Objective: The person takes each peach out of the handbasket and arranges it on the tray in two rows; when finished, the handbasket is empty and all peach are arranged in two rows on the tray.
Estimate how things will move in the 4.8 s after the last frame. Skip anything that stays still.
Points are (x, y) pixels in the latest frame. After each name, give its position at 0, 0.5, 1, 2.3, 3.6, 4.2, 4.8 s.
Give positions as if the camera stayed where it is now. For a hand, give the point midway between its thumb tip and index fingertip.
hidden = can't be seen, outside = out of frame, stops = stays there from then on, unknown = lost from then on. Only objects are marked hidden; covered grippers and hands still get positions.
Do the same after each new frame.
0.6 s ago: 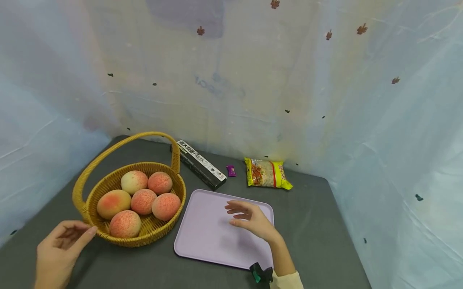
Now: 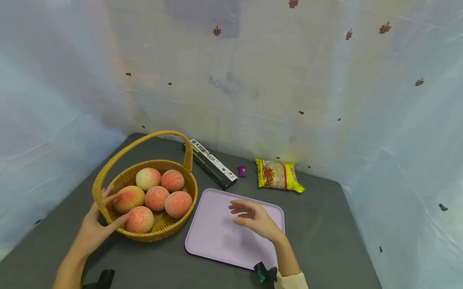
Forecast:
pink-orange peach: (179, 204) (179, 204) (179, 204) (177, 205) (176, 197) (207, 184) (215, 199)
right hand: (228, 212) (208, 206) (188, 197) (163, 202) (167, 195) (197, 182) (207, 194)

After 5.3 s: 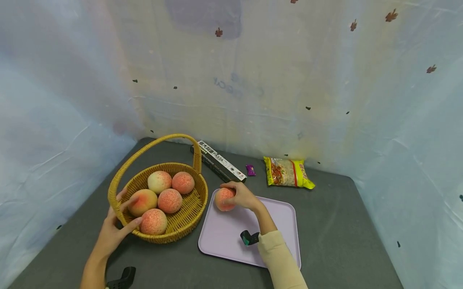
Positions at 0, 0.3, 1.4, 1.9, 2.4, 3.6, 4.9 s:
right hand: (218, 195) (217, 196) (217, 197) (210, 186) (189, 179) (170, 175) (173, 186)

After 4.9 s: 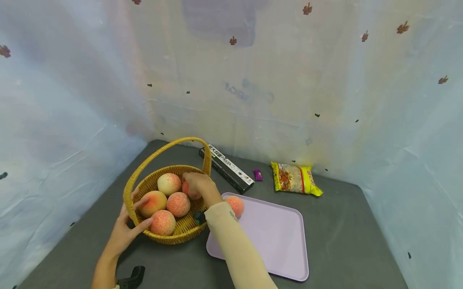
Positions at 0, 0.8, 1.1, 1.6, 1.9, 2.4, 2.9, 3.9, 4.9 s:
pink-orange peach: (191, 188) (188, 181) (192, 182) (217, 181) (241, 186) (262, 201) (262, 209) (263, 211) (264, 213)
right hand: (183, 188) (180, 181) (183, 181) (208, 180) (233, 184) (254, 200) (255, 207) (256, 210) (206, 191)

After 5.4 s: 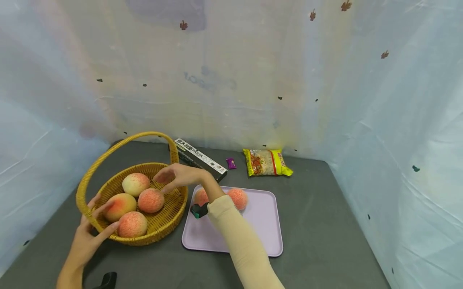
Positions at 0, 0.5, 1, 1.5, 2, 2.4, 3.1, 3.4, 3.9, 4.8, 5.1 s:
pink-orange peach: (150, 201) (150, 201) (150, 201) (151, 201) (153, 203) (152, 204) (154, 189) (166, 182) (205, 176) (261, 195) (263, 201)
right hand: (153, 187) (135, 191) (130, 198) (139, 204) (141, 204) (141, 205) (142, 187) (154, 181) (196, 174) (255, 194) (258, 199)

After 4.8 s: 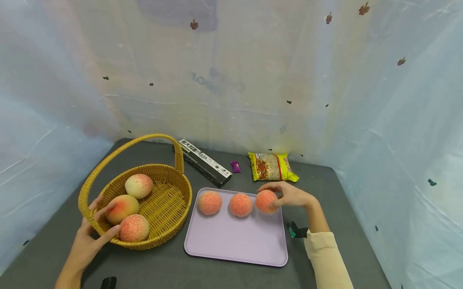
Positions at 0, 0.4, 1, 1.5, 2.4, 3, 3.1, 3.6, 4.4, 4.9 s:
right hand: (261, 200) (264, 206) (263, 209) (264, 208) (239, 188) (186, 189) (177, 190) (141, 201) (121, 225) (124, 233)

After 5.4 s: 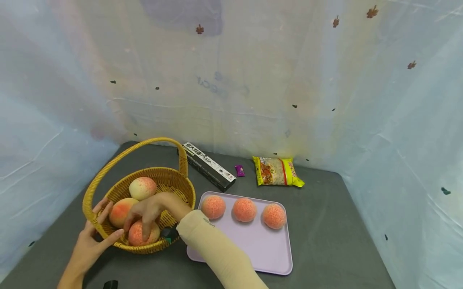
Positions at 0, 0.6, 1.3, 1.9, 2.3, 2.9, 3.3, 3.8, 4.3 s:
pink-orange peach: (144, 233) (151, 223) (182, 210) (210, 230) (211, 243) stops
right hand: (129, 238) (136, 225) (173, 208) (201, 229) (204, 241) (203, 244) (202, 241) stops

